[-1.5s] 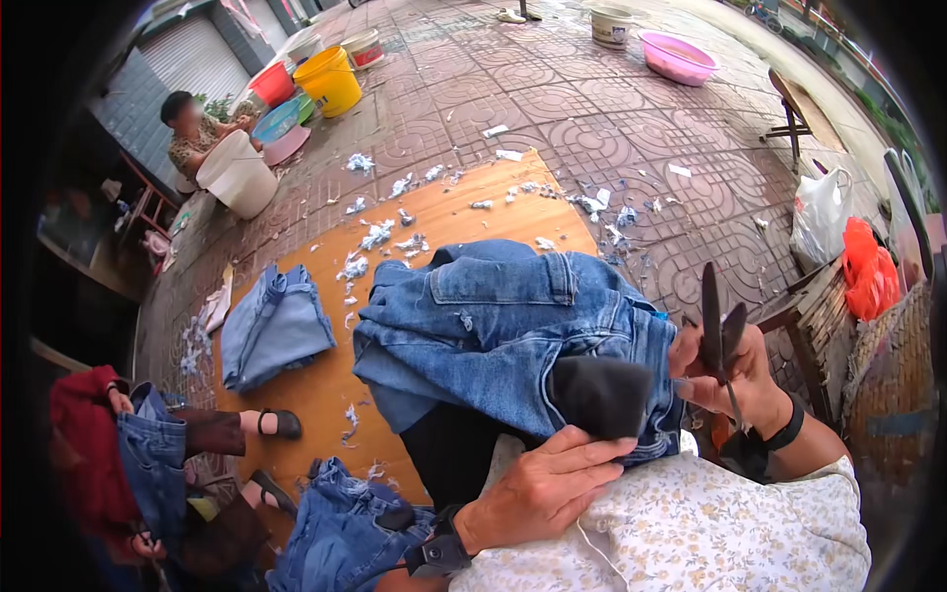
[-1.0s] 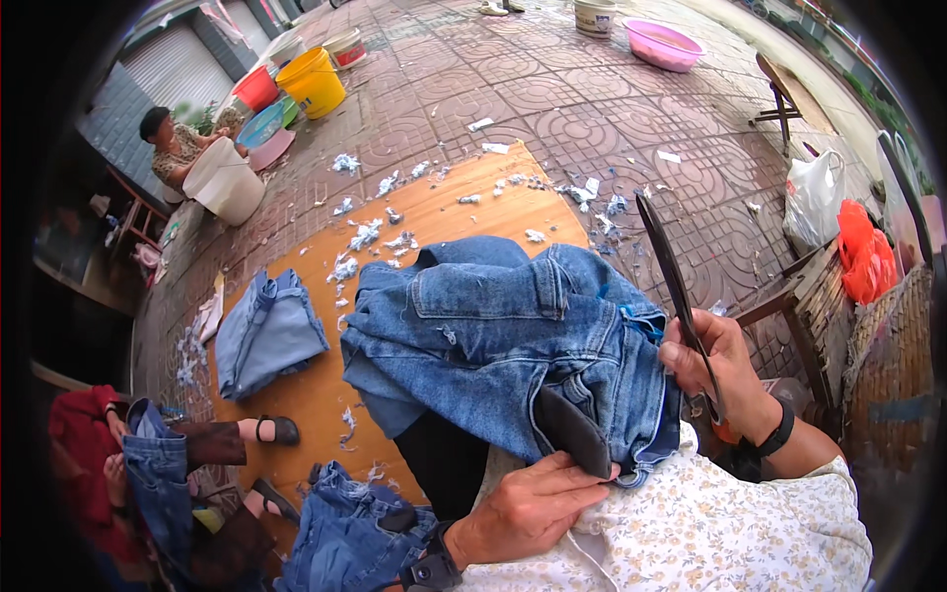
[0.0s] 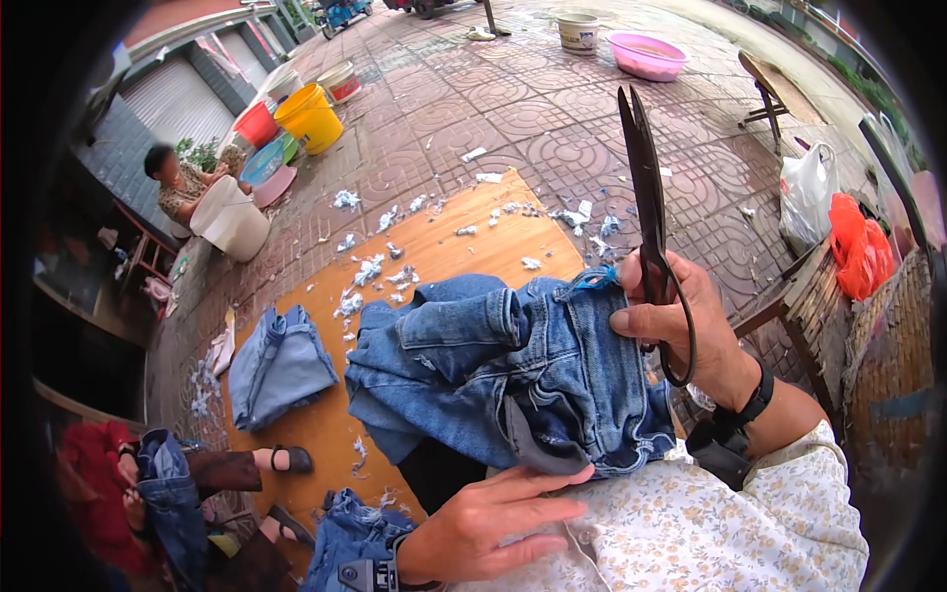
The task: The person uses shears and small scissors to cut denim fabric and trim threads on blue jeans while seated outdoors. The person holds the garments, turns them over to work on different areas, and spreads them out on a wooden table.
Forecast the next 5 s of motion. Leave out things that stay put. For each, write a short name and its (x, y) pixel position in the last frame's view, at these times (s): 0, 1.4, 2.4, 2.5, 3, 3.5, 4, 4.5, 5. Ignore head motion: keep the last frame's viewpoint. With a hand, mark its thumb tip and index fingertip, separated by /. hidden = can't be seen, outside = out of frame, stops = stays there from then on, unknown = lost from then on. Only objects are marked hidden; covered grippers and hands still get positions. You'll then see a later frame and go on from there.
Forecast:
blue jeans with dark pocket linings and blue ribbon: (503, 370) (507, 387) (495, 369) (494, 370) (492, 373) (509, 391) (501, 387) (505, 405) (487, 375)
large black shears: (654, 244) (684, 279) (687, 268) (691, 277) (599, 502) (526, 571) (518, 537) (599, 312) (574, 210)
left hand: (559, 542)/(582, 505) (549, 503)/(549, 489) (578, 471)/(573, 429) (577, 471)/(577, 438) (509, 483)/(513, 484) (432, 534)/(475, 509) (454, 512)/(454, 492) (432, 513)/(441, 488) (323, 426)/(336, 392)
right hand: (618, 325)/(627, 285) (633, 343)/(644, 317) (642, 329)/(659, 303) (648, 335)/(666, 307) (601, 486)/(597, 473) (544, 561)/(537, 548) (562, 517)/(551, 498) (611, 324)/(616, 303) (562, 241)/(572, 233)

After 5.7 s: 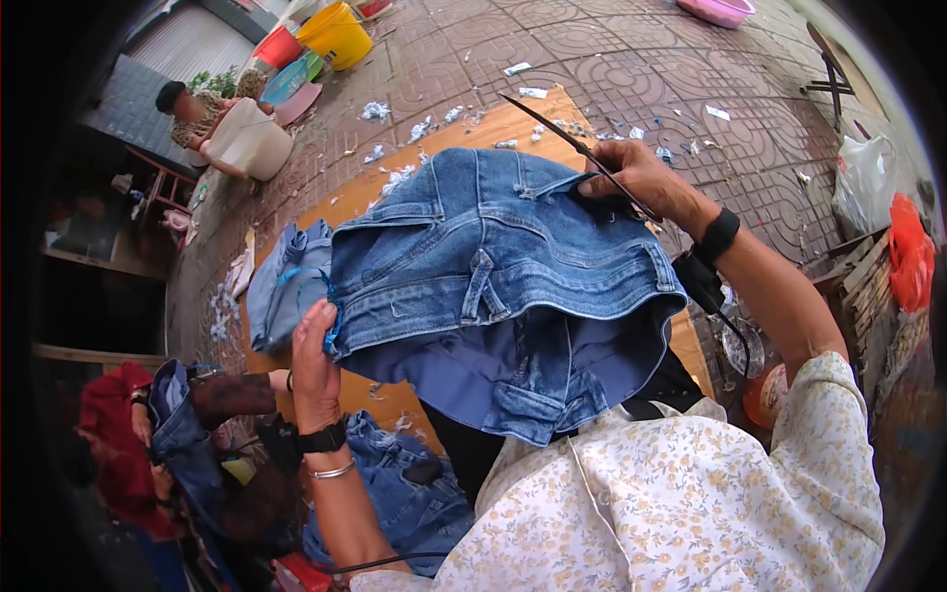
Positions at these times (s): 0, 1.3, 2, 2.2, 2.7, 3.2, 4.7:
blue jeans with dark pocket linings and blue ribbon: (496, 281) (486, 269) (476, 284) (472, 283) (489, 281) (479, 276) (474, 273)
large black shears: (589, 158) (546, 383) (610, 205) (596, 187) (681, 144) (475, 296) (509, 235)
left hand: (321, 304)/(333, 296) (391, 353)/(390, 347) (365, 332)/(377, 339) (369, 338)/(382, 345) (431, 343)/(430, 376) (462, 345)/(476, 361) (484, 343)/(502, 317)
right hand: (582, 191)/(588, 179) (580, 386)/(563, 360) (583, 275)/(579, 245) (569, 270)/(568, 232) (613, 285)/(628, 239) (529, 327)/(515, 298) (523, 319)/(533, 287)

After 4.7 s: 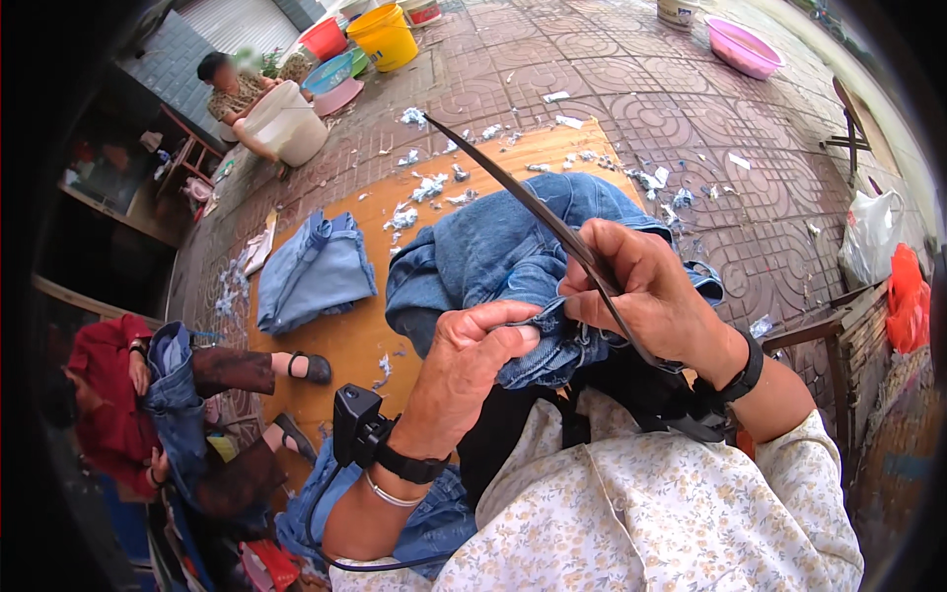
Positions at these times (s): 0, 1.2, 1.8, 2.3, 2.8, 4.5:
blue jeans with dark pocket linings and blue ribbon: (525, 266) (517, 270) (517, 266) (522, 259) (520, 259) (594, 280)
large black shears: (562, 237) (542, 260) (574, 247) (575, 322) (574, 320) (704, 373)
left hand: (526, 330)/(540, 312) (537, 357)/(537, 352) (520, 338)/(531, 331) (508, 350)/(522, 323) (513, 353)/(529, 301) (481, 356)/(490, 349)
right hand: (566, 311)/(577, 284) (549, 331)/(559, 301) (570, 337)/(598, 287) (593, 384)/(617, 290) (587, 380)/(615, 297) (696, 346)/(704, 363)

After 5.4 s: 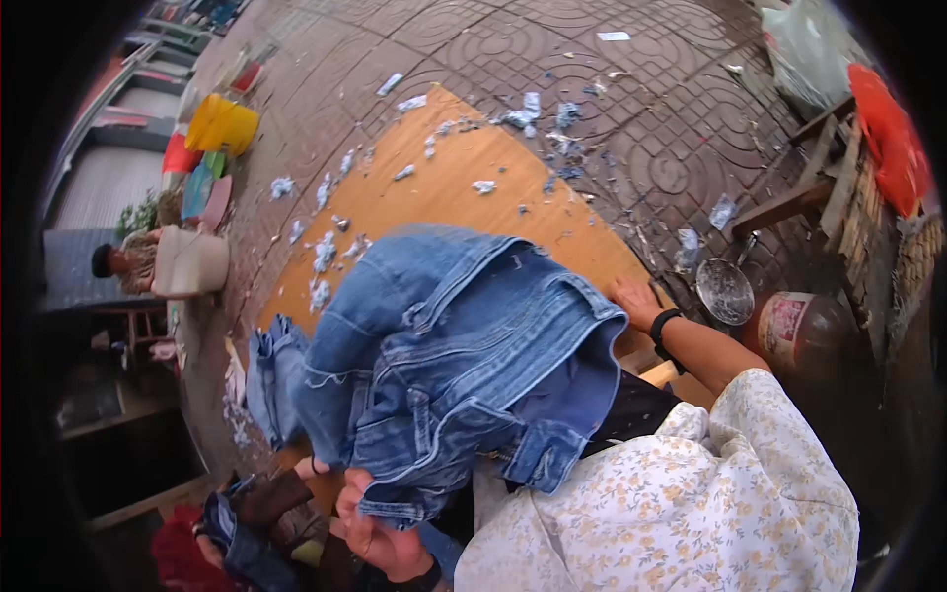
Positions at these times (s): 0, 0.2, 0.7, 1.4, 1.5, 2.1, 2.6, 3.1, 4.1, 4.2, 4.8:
blue jeans with dark pocket linings and blue ribbon: (451, 363) (442, 373) (417, 387) (433, 380) (437, 380) (334, 484) (108, 358) (67, 388) (392, 440) (385, 446) (371, 435)
small red thread scissors: hidden hidden hidden (662, 251) (667, 277) (656, 136) hidden hidden (366, 239) (363, 243) (600, 427)
left hand: (357, 522)/(351, 486) (377, 528)/(383, 516) (415, 551)/(415, 532) (449, 513)/(421, 503) (445, 514)/(428, 508) (269, 524)/(258, 522) unknown
right hand: (614, 300)/(613, 292) (615, 300)/(615, 293) (628, 304)/(621, 292) (666, 254)/(661, 248) (673, 273)/(667, 262) (576, 133)/(551, 113) unknown

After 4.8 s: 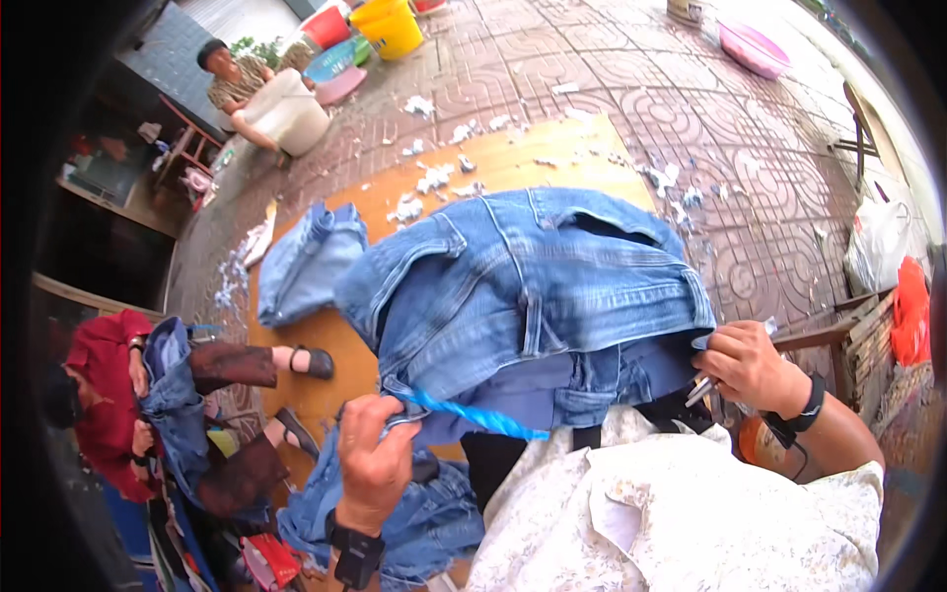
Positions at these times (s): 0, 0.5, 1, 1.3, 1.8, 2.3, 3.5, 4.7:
blue jeans with dark pocket linings and blue ribbon: (525, 303) (523, 319) (542, 306) (535, 296) (545, 298) (564, 289) (594, 282) (562, 271)
small red thread scissors: (701, 389) (723, 417) (756, 342) (748, 343) (671, 403) (722, 371) (737, 238) (628, 206)
left hand: (399, 433)/(407, 427) (414, 460)/(415, 448) (542, 456)/(544, 388) (532, 396)/(548, 367) (510, 402)/(525, 380) (501, 393)/(512, 368) (572, 267)/(596, 256) (638, 280)/(641, 270)
right hand: (711, 373)/(711, 364) (709, 404)/(693, 387) (725, 328)/(727, 321) (717, 329)/(717, 314) (673, 398)/(662, 377) (692, 374)/(690, 369) (711, 244)/(692, 231) (605, 206)/(610, 228)

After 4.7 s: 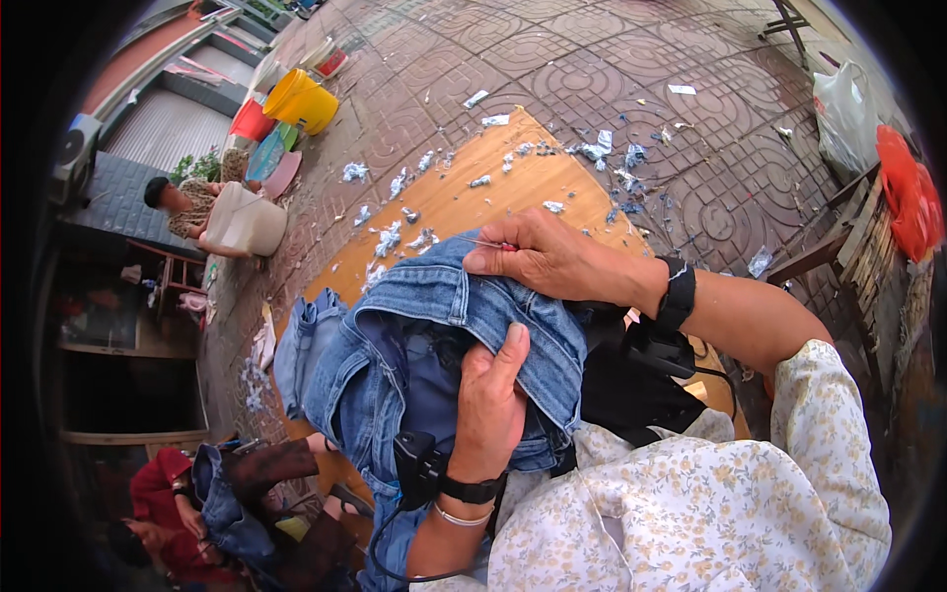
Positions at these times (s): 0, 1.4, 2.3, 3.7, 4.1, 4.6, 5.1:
blue jeans with dark pocket linings and blue ribbon: (444, 348) (428, 359) (412, 363) (429, 349) (433, 347) (445, 339) (465, 323)
small red thread scissors: (497, 246) (423, 180) (502, 121) (552, 400) (603, 338) (563, 477) (550, 510)
left hand: (523, 328)/(533, 308) (474, 445)/(473, 382) (428, 454)/(444, 374) (479, 437)/(469, 394) (487, 454)/(476, 407) (509, 468)/(495, 383) (508, 407)/(482, 345)
right hand: (466, 263)/(491, 274) (407, 196)/(434, 217) (464, 143)/(470, 157) (525, 415)/(528, 394) (586, 324)/(572, 297) (550, 453)/(535, 433) (546, 481)/(541, 473)

